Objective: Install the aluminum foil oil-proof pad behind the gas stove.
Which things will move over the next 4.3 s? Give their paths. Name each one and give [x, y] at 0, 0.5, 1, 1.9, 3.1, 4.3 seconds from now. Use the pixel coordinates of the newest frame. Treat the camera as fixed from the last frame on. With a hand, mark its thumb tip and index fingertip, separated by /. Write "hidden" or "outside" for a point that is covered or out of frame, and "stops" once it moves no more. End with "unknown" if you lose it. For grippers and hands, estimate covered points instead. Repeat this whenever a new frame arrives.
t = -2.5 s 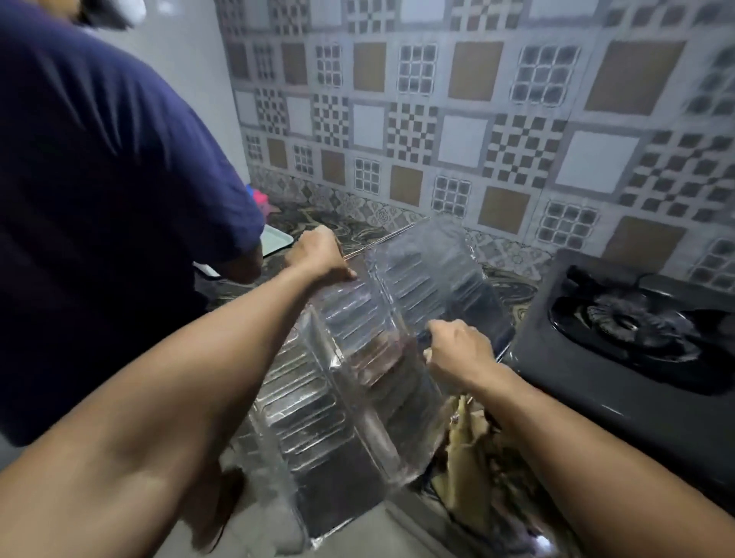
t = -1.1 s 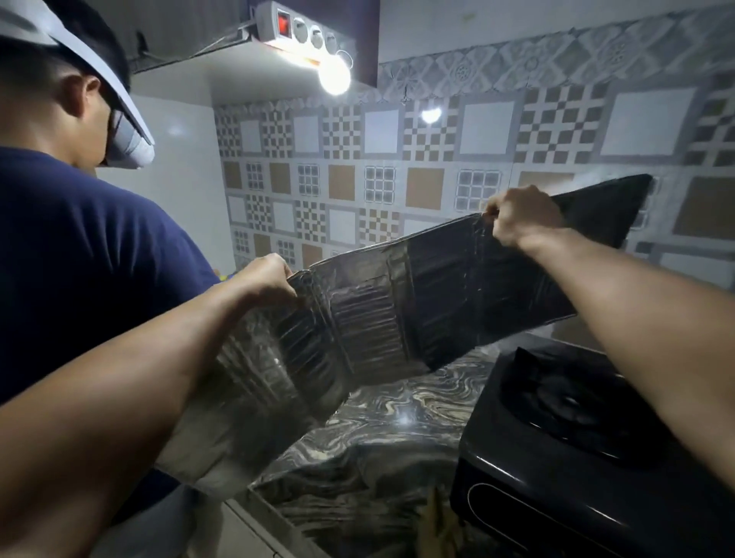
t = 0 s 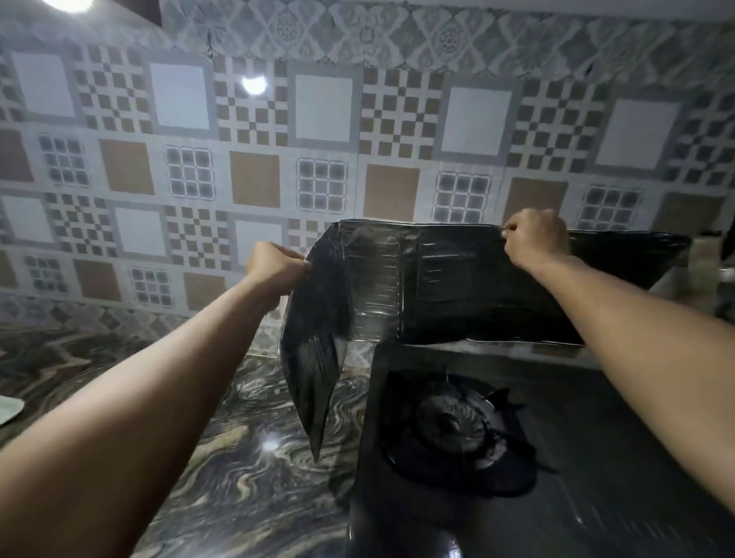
folding aluminum foil splash guard: [419, 285] [458, 295] [458, 306] [453, 307] [456, 307] [463, 320]
left hand: [312, 271]/[313, 270] [352, 272]/[350, 270] [368, 287]/[364, 287] [387, 293]/[398, 306] [394, 275]/[398, 300] [330, 272]/[326, 310]
right hand: [508, 235]/[509, 235] [530, 256]/[526, 258] [516, 281]/[509, 281] [504, 283]/[497, 278] [499, 283]/[498, 272] [465, 322]/[465, 307]

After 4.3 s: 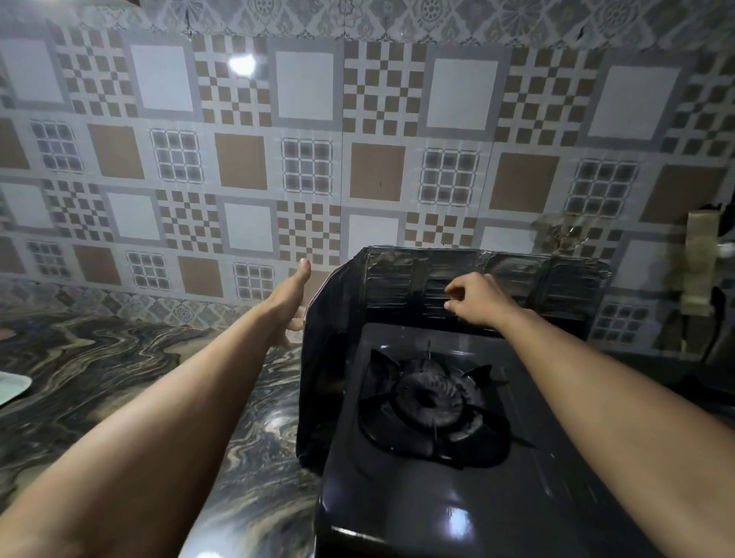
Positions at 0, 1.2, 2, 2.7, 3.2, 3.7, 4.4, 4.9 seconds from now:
olive-brown cloth: hidden outside outside [432, 354] [491, 301] [540, 298] [541, 305] [550, 295]
left hand: [303, 254]/[306, 293] outside [278, 540]/[264, 528] [411, 403]/[402, 379] [475, 259]/[466, 231] [491, 250]/[502, 234] [522, 271]/[539, 265] [542, 282]/[537, 264]
right hand: [445, 304]/[447, 289] outside [306, 477]/[306, 477] [480, 223]/[463, 218] [543, 257]/[551, 256] [605, 251]/[606, 233] [601, 273]/[570, 268] [578, 263]/[572, 252]

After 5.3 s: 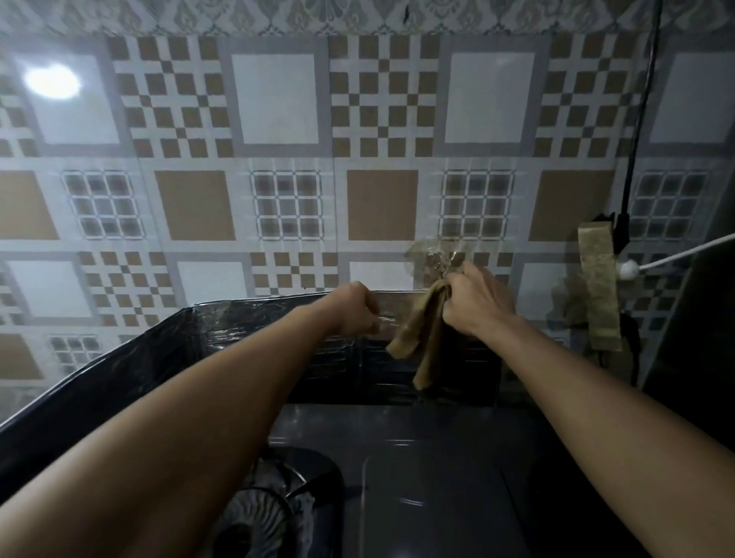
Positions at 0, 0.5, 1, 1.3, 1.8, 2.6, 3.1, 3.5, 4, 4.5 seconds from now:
folding aluminum foil splash guard: [281, 345] [300, 345] stops
left hand: [384, 327]/[381, 313] [190, 328]/[178, 311] [79, 399]/[73, 404] [123, 358]/[117, 369] [139, 362]/[145, 387] [150, 357]/[154, 368] [176, 320]/[145, 335] [159, 325]/[152, 330] [152, 329]/[148, 336] [193, 314]/[159, 337]
right hand: [450, 298]/[449, 289] [328, 303]/[322, 299] [284, 308]/[292, 298] [286, 292]/[292, 294] [278, 301]/[280, 300] [281, 298]/[277, 301] [271, 304]/[276, 297] [281, 298]/[282, 310] [284, 298]/[278, 299] [280, 300]/[284, 281]

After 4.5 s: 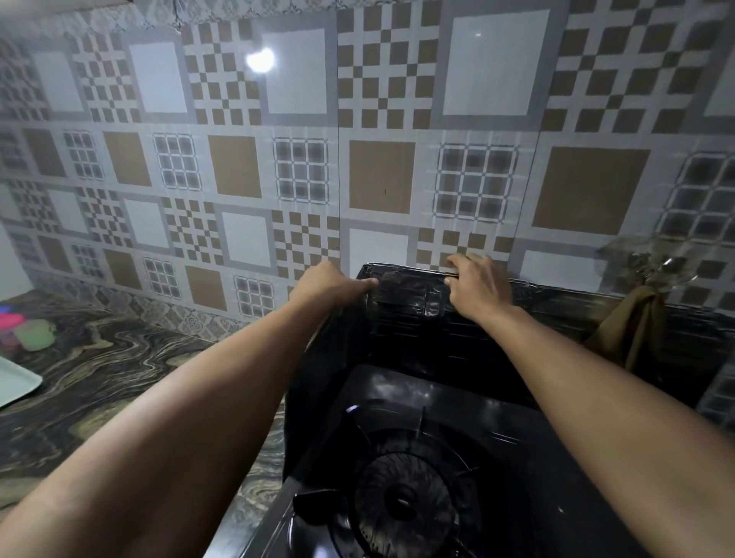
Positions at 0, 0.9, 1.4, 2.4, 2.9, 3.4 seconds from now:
folding aluminum foil splash guard: [436, 328] [438, 346] [444, 352] [423, 336] [413, 327] [419, 331]
left hand: [377, 277]/[343, 293] [275, 370]/[274, 376] [288, 384]/[284, 400] [329, 420]/[340, 422] [314, 391]/[335, 390] [330, 423]/[320, 390]
right hand: [448, 277]/[453, 259] [360, 394]/[344, 376] [370, 390]/[355, 367] [384, 264]/[377, 273] [384, 272]/[381, 253] [411, 275]/[402, 252]

